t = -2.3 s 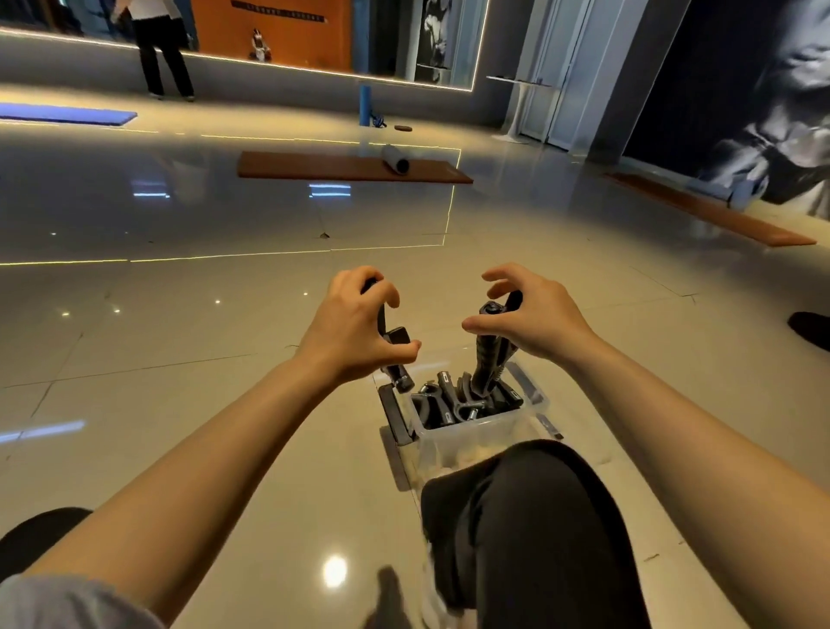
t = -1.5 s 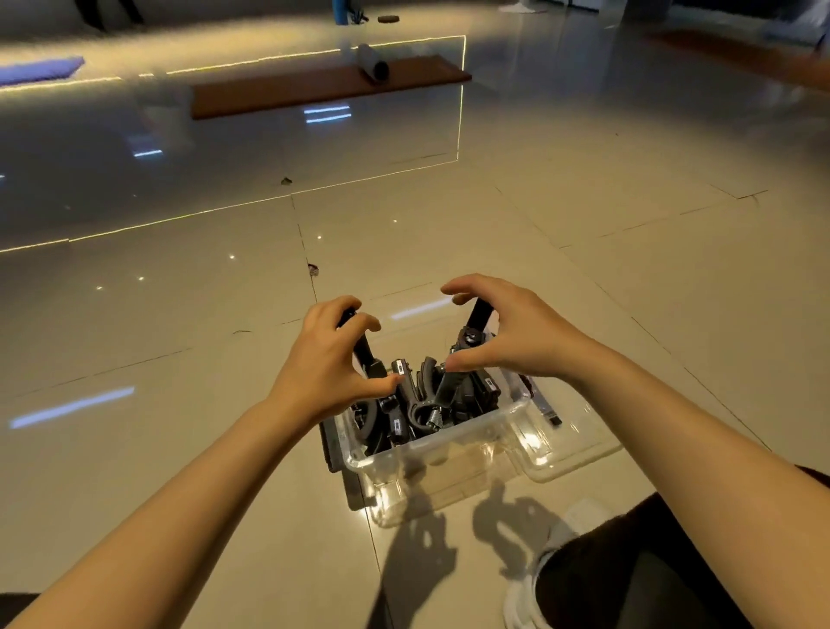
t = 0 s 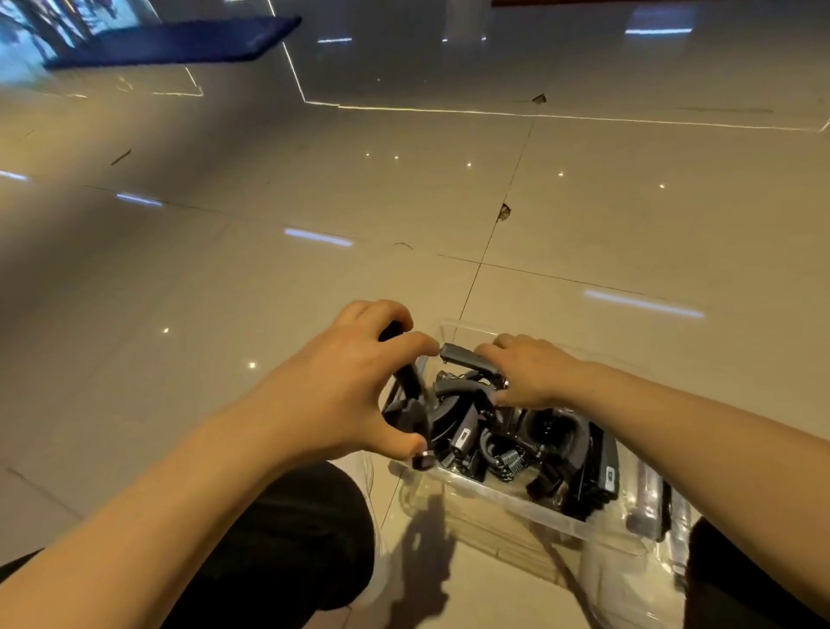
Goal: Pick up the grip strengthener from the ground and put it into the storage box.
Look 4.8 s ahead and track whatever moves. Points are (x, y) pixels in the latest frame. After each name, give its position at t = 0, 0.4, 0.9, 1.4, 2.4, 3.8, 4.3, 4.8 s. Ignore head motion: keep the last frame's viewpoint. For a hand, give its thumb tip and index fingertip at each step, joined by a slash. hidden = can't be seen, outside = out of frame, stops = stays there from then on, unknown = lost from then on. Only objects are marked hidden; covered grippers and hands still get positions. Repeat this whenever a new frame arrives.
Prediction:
black and grey grip strengthener: (409, 396) (376, 371) (381, 370) (453, 400) (445, 415) (473, 392) (454, 408) (457, 403)
black and grey grip strengthener: (477, 368) (461, 362) (465, 357) (586, 414) (579, 424) (587, 434) stops
left hand: (432, 439)/(450, 342) (393, 414)/(402, 341) (391, 406)/(398, 333) (461, 456)/(467, 377) (463, 468)/(463, 385) (469, 379)/(444, 394) (433, 428)/(407, 388) (428, 429)/(403, 391)
right hand: (486, 392)/(471, 346) (471, 376)/(453, 340) (481, 367)/(472, 350) (645, 432)/(615, 417) (571, 465)/(548, 441) (495, 374)/(486, 343) (480, 428)/(446, 399) (481, 446)/(455, 422)

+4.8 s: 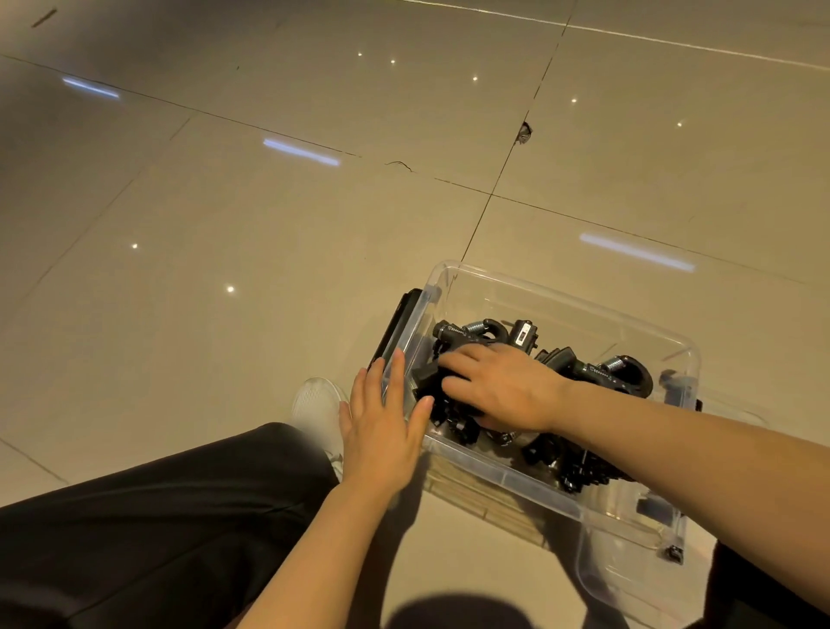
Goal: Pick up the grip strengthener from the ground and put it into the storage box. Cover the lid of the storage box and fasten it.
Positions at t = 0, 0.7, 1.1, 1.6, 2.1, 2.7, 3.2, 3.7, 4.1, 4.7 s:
clear plastic lid with black handle: (661, 545) (661, 545) (661, 545) (661, 545) (736, 521) (709, 340) (519, 375) (536, 380) stops
left hand: (424, 395)/(395, 347) (501, 402)/(477, 347) (620, 464)/(596, 418) (613, 458)/(593, 417) (625, 465)/(593, 422) (438, 383)/(415, 332) (412, 386)/(382, 345) (434, 349)/(398, 308) (422, 326)/(376, 311) (415, 338)/(400, 304)
right hand: (483, 413)/(454, 385) (616, 308)/(607, 259) (758, 500)/(764, 473) (781, 600)/(793, 579) outside/(825, 568) (674, 436)/(698, 391) (518, 506)/(522, 475) (662, 419)/(714, 391) (664, 415)/(722, 428) (659, 442)/(689, 453)

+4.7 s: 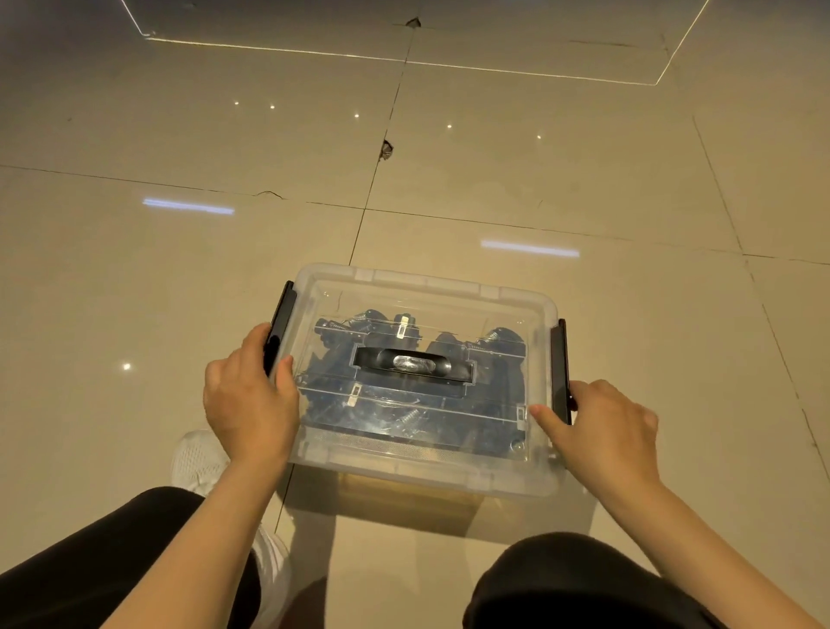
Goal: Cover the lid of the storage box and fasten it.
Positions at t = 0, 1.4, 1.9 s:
clear plastic lid with black handle: (415, 368) (375, 485) outside
clear plastic storage box: (415, 406) (359, 506) outside
left hand: (285, 355)/(261, 323) (327, 520)/(398, 415) outside
right hand: (530, 396)/(560, 400) (399, 500)/(432, 462) outside

